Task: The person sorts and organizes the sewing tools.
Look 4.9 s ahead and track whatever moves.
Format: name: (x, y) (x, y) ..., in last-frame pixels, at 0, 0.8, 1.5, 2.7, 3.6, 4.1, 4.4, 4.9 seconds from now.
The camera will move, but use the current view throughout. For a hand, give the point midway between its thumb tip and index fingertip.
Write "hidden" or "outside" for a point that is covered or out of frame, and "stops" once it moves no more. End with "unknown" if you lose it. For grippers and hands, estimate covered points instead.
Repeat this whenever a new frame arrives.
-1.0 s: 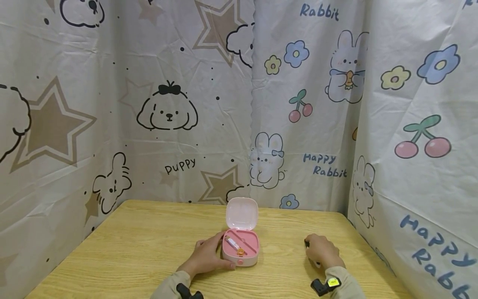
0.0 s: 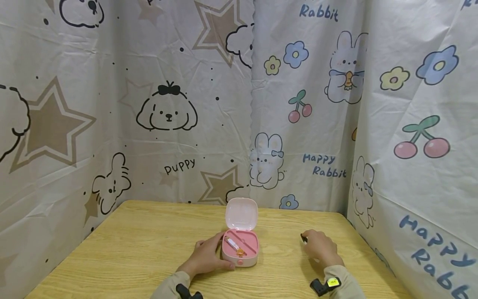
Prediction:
white thread snips with black tip: (305, 240) (293, 236) (280, 235) (253, 235) (237, 239) stops
right hand: (303, 238) (292, 234) (278, 234) (251, 235) (236, 238) stops

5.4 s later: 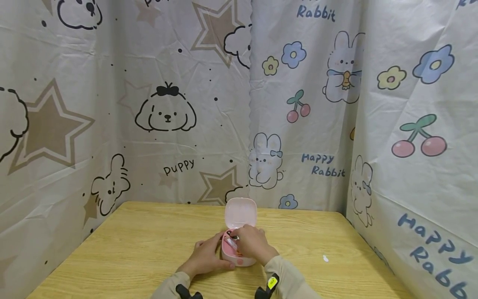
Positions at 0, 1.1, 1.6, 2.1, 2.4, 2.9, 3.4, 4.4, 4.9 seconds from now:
right hand: (234, 238) (242, 234) (249, 234) (259, 233) (268, 231) (282, 232) (295, 234) (315, 243) (318, 246)

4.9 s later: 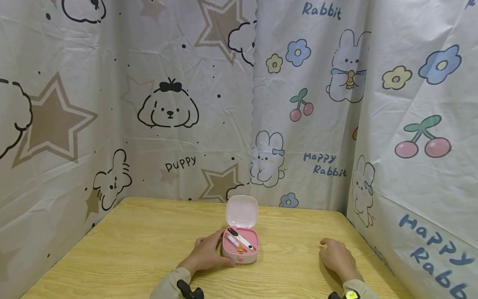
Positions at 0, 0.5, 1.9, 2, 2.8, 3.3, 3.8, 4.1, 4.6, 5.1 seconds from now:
right hand: (318, 244) (318, 245) (318, 243) (317, 243) (312, 242) (308, 239) (296, 237) (288, 233) (273, 228) (262, 228)

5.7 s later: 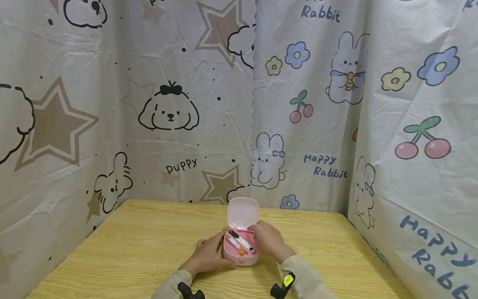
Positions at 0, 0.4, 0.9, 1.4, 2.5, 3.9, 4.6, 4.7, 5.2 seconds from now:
left hand: (234, 242) (234, 242) (233, 242) (233, 243) (233, 242) (233, 242) (228, 231) (224, 225) (221, 202)
right hand: (251, 233) (248, 233) (244, 232) (243, 231) (242, 228) (247, 228) (254, 220) (257, 217) (262, 202)

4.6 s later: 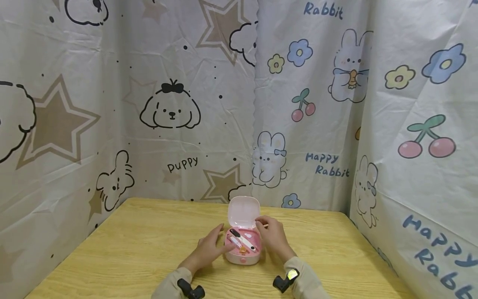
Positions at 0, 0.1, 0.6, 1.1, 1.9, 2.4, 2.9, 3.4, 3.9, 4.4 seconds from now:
left hand: (229, 230) (226, 224) (222, 201) (230, 195) (231, 195) (233, 198) (234, 201) (235, 202) (236, 204) (236, 208)
right hand: (255, 219) (258, 215) (264, 201) (261, 196) (259, 196) (257, 198) (258, 199) (256, 201) (255, 203) (254, 207)

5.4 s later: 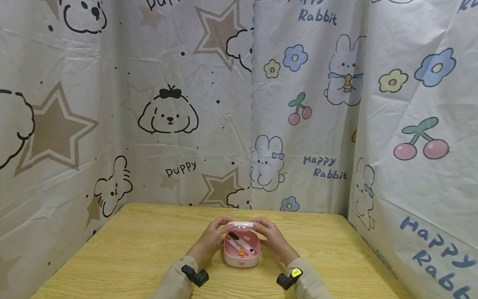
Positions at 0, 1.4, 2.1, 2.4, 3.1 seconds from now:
left hand: (233, 221) (231, 238) stops
right hand: (251, 221) (249, 238) stops

